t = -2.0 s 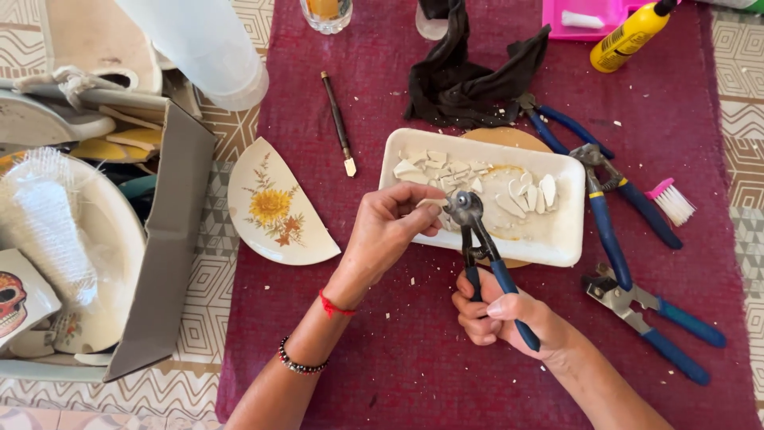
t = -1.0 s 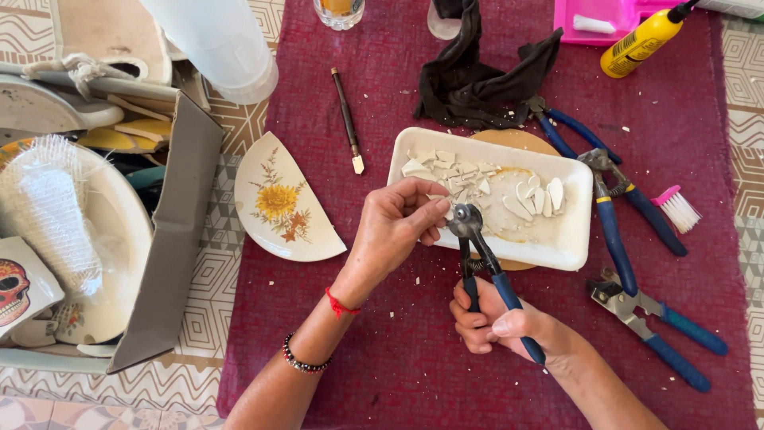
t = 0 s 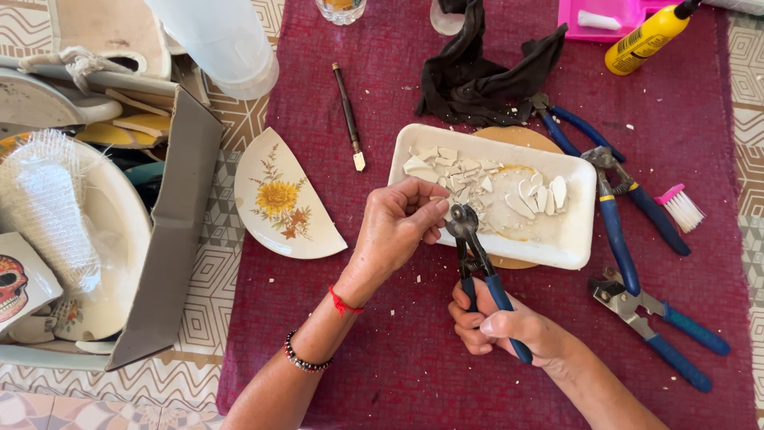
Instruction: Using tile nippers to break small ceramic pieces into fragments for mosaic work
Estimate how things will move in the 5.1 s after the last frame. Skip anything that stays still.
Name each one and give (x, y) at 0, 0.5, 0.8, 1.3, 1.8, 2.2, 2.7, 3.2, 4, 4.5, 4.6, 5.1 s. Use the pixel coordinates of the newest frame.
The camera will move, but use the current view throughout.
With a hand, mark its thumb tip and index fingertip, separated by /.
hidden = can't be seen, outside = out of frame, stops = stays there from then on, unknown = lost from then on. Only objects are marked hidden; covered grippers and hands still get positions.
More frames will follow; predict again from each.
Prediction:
blue-handled wheeled tile nippers: (473, 257) (477, 251) (492, 245) (495, 244) (485, 252) (484, 252) (482, 255) (478, 255) (480, 253) (477, 252) (481, 248) (497, 241)
left hand: (446, 202)/(448, 200) (444, 199)/(447, 197) (441, 200)/(441, 197) (446, 200)/(449, 196) (452, 215)/(453, 185) (453, 212)/(459, 198) (453, 212)/(456, 202) (452, 212)/(456, 201) (453, 213)/(454, 205) (450, 213)/(453, 203) (451, 210)/(454, 196) (447, 199)/(445, 194)
right hand: (481, 329)/(469, 311) (484, 320)/(474, 307) (500, 308)/(481, 294) (500, 308)/(482, 293) (488, 323)/(473, 299) (491, 324)/(470, 301) (490, 327)/(470, 304) (485, 326)/(471, 305) (487, 326)/(470, 305) (477, 316)/(478, 304) (475, 310)/(482, 303) (499, 304)/(486, 290)

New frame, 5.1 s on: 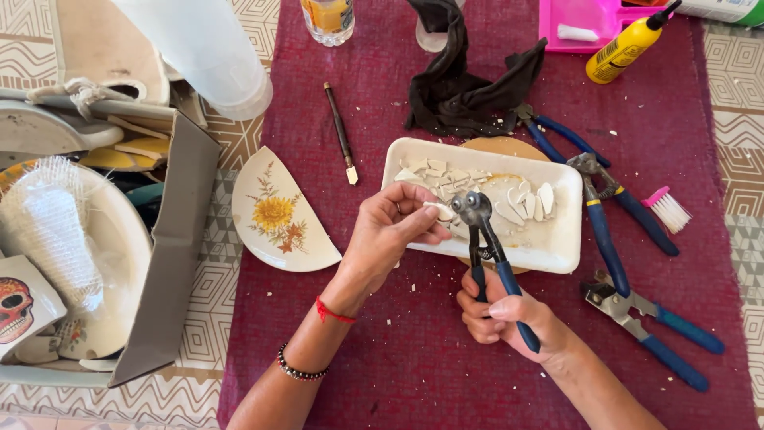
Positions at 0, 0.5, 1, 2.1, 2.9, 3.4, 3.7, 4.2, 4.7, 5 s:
blue-handled wheeled tile nippers: (486, 248) (486, 250) (483, 254) (474, 260) stops
left hand: (435, 210)/(433, 205) (443, 222)/(438, 216) (442, 220)/(444, 211) (441, 225)/(444, 217) stops
right hand: (489, 310)/(477, 296) (488, 313)/(476, 298) (487, 319)/(473, 302) (492, 331)/(461, 312) (484, 328)/(469, 311) (483, 330)/(470, 311) (480, 326)/(470, 310) (478, 324)/(470, 309) stops

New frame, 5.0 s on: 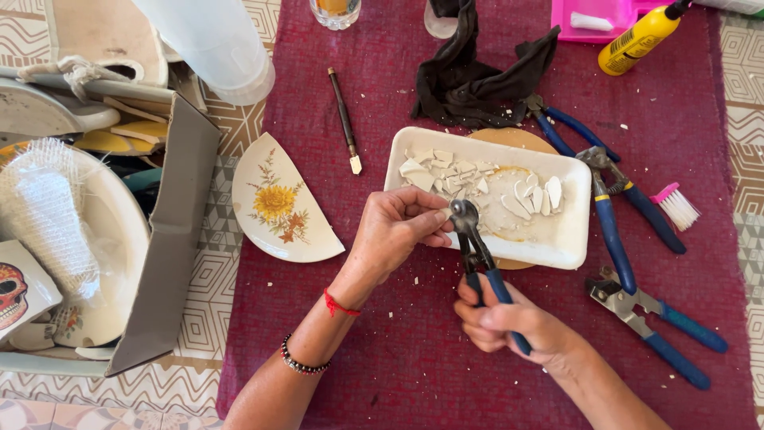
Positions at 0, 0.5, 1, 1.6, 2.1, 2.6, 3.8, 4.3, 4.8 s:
blue-handled wheeled tile nippers: (475, 251) (482, 250) (480, 252) (477, 250) (481, 250) (479, 251) (476, 254) (491, 245) (492, 244)
left hand: (445, 216)/(447, 210) (450, 212)/(451, 205) (452, 210)/(452, 204) (449, 210)/(450, 204) (452, 211)/(452, 207) (451, 210)/(451, 207) (450, 209)/(450, 206) (449, 211)/(455, 192) (449, 205)/(455, 196)
right hand: (479, 323)/(474, 305) (489, 321)/(469, 301) (478, 320)/(467, 302) (468, 313)/(469, 303) (493, 319)/(473, 303) (482, 317)/(475, 304) (468, 321)/(461, 307) (500, 308)/(477, 295) (499, 308)/(476, 294)

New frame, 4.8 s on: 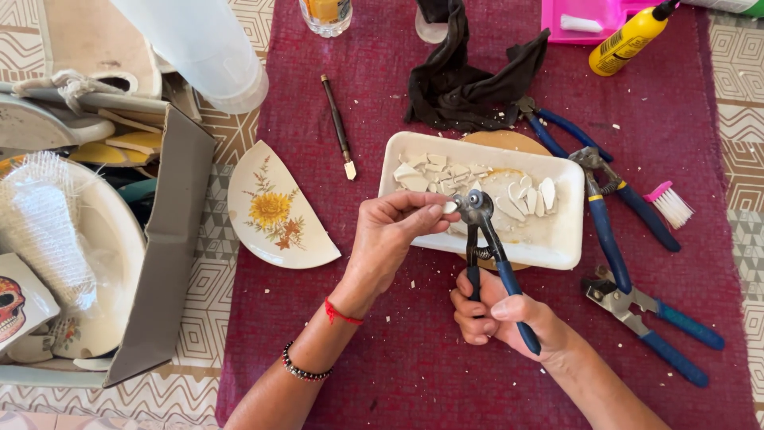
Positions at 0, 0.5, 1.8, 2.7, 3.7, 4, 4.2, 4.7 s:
blue-handled wheeled tile nippers: (485, 247) (481, 250) (471, 258) (470, 260) (479, 253) (475, 257) stops
right hand: (493, 311)/(470, 297) (489, 318)/(469, 299) (477, 330)/(465, 311) (484, 331)/(467, 314) (491, 320)/(473, 304) (484, 328)/(468, 309) (487, 328)/(468, 311) (478, 331)/(466, 311)

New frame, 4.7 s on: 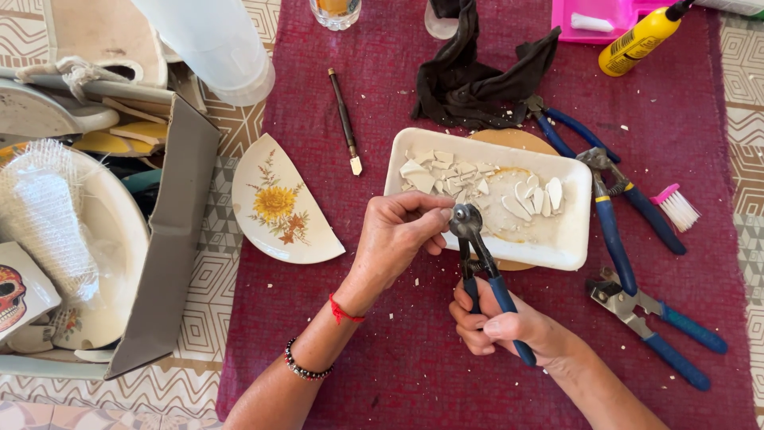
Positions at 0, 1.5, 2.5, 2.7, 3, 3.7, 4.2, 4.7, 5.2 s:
blue-handled wheeled tile nippers: (476, 258) (478, 258) (476, 259) (477, 256) (493, 248) (496, 244) (496, 245) (493, 286) (449, 335)
small petal-shaped white ceramic piece: (449, 215) (450, 217) (449, 218) (449, 216) (455, 211) (450, 197) (450, 196) (434, 198) hidden
left hand: (446, 213)/(455, 206) (449, 215)/(448, 212) (448, 215)/(446, 213) (449, 213)/(447, 211) (445, 207)/(460, 203) (429, 190)/(448, 177) (443, 196)/(447, 178) (436, 201)/(437, 197) (506, 178)/(508, 180)
right hand: (484, 330)/(471, 310) (492, 331)/(478, 313) (487, 332)/(474, 314) (482, 325)/(478, 312) (510, 315)/(485, 301) (509, 312)/(481, 296) (510, 313)/(482, 296) (470, 363)/(469, 326) (456, 400)/(444, 355)

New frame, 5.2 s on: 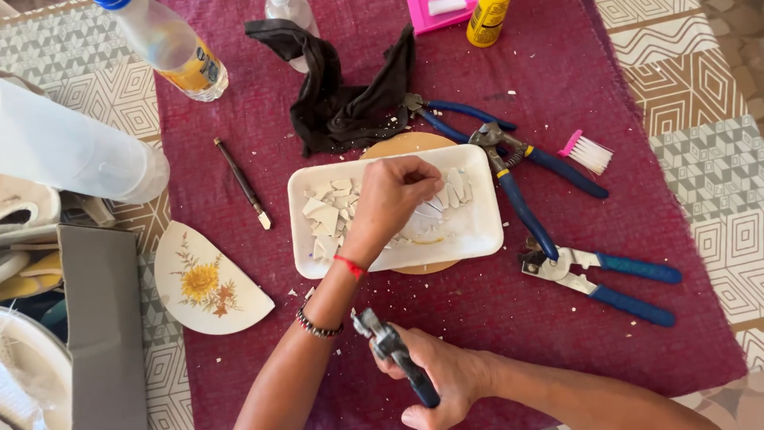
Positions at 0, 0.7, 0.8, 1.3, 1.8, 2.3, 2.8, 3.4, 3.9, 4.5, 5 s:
blue-handled wheeled tile nippers: (395, 350) (467, 322) (517, 303) (547, 315) (535, 283) (524, 273) (520, 263) (499, 252) (489, 253) stops
long pointed white ceramic shard: hidden hidden hidden hidden hidden hidden (397, 228) (388, 221) (377, 216) (372, 218) (369, 243)
left hand: (438, 184)/(440, 185) (342, 175)/(354, 158) (339, 184)/(356, 170) (383, 219)/(408, 218) (341, 209)/(362, 205) (375, 222)/(376, 224) (382, 235)/(384, 229) (377, 212)/(383, 201) (355, 209)/(369, 201) (377, 226)/(378, 212) (365, 257)/(372, 255)
right hand: (406, 413)/(392, 371) (434, 379)/(440, 347) (459, 350)/(467, 313) (462, 344)/(479, 310) (460, 316)/(477, 291) (454, 317)/(467, 289) (457, 313)/(468, 285) (452, 309)/(457, 282) (446, 311)/(449, 283) (444, 315)/(446, 286) (441, 316)/(446, 287)

